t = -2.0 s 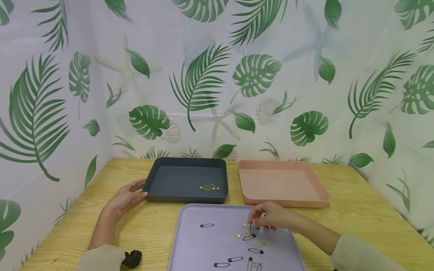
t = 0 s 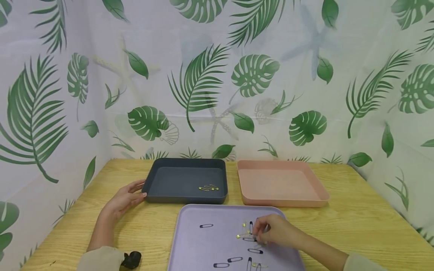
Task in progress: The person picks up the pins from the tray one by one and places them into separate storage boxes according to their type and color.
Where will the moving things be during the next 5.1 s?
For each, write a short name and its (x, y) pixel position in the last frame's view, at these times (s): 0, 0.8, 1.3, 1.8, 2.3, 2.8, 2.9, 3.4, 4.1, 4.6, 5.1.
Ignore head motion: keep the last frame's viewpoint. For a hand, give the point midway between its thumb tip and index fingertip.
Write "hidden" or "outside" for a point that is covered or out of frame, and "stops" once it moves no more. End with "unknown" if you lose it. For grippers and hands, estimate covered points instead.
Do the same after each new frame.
gold safety pin: (255, 239) (249, 222) (237, 210) (227, 197) (216, 190) (206, 185) (205, 185) (197, 182) (193, 183) (192, 195) (192, 195)
right hand: (259, 229) (254, 214) (244, 203) (236, 193) (227, 186) (217, 181) (215, 180) (208, 178) stops

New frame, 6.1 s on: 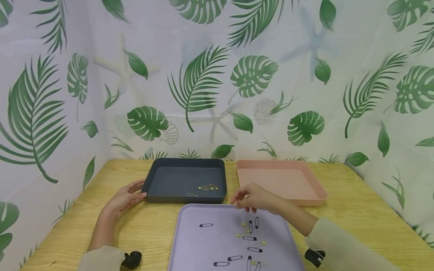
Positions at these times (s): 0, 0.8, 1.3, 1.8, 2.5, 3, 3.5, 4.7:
gold safety pin: (260, 245) (260, 245) (259, 244) (259, 244) (253, 228) (242, 209) (231, 197) (211, 181)
right hand: (239, 199) (262, 229) (262, 234) (262, 235) (259, 219) (248, 203) (239, 192) (219, 177)

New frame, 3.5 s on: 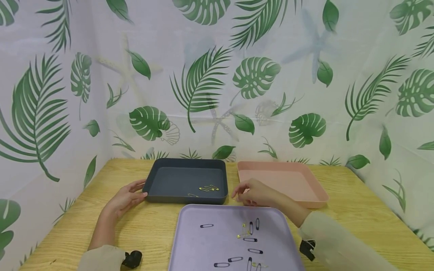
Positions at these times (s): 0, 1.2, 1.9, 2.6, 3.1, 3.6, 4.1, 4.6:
gold safety pin: (232, 198) (212, 181) (203, 185) (201, 188) (201, 195) stops
right hand: (240, 193) (221, 177) (212, 180) (210, 183) (211, 183) (217, 183) (233, 202) (251, 226)

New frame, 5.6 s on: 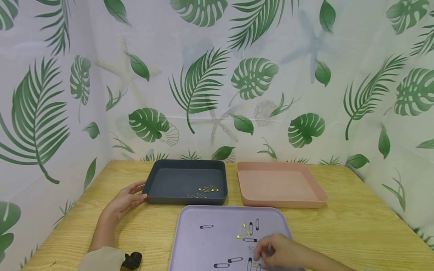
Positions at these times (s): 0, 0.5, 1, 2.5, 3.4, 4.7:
gold safety pin: (258, 266) (259, 264) (257, 258) (235, 209) (219, 199) (206, 187)
right hand: (263, 252) (266, 253) (264, 246) (240, 204) (227, 194) (215, 183)

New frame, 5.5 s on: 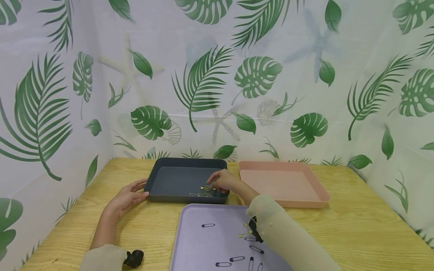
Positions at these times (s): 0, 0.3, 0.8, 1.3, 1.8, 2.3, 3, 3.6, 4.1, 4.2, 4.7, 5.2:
gold safety pin: (246, 227) (246, 227) (246, 227) (246, 227) (246, 227) (246, 227) (246, 226) (245, 225) (243, 223) (242, 223) (237, 217) (230, 207)
right hand: (216, 182) (216, 182) (222, 189) (235, 205) (249, 214) (251, 219) (250, 217) (250, 217) (249, 215) (249, 214) (245, 208) (237, 202)

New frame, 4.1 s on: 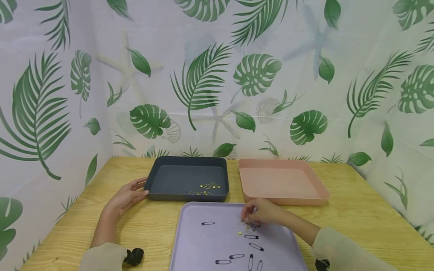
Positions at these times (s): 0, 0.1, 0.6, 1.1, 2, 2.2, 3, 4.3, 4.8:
gold safety pin: (243, 221) (242, 220) (237, 215) (229, 205) (217, 189) (215, 186) (213, 186) (214, 192) (214, 192)
right hand: (249, 212) (248, 212) (245, 206) (237, 200) (225, 183) (224, 181) (222, 180) (223, 180) (230, 184)

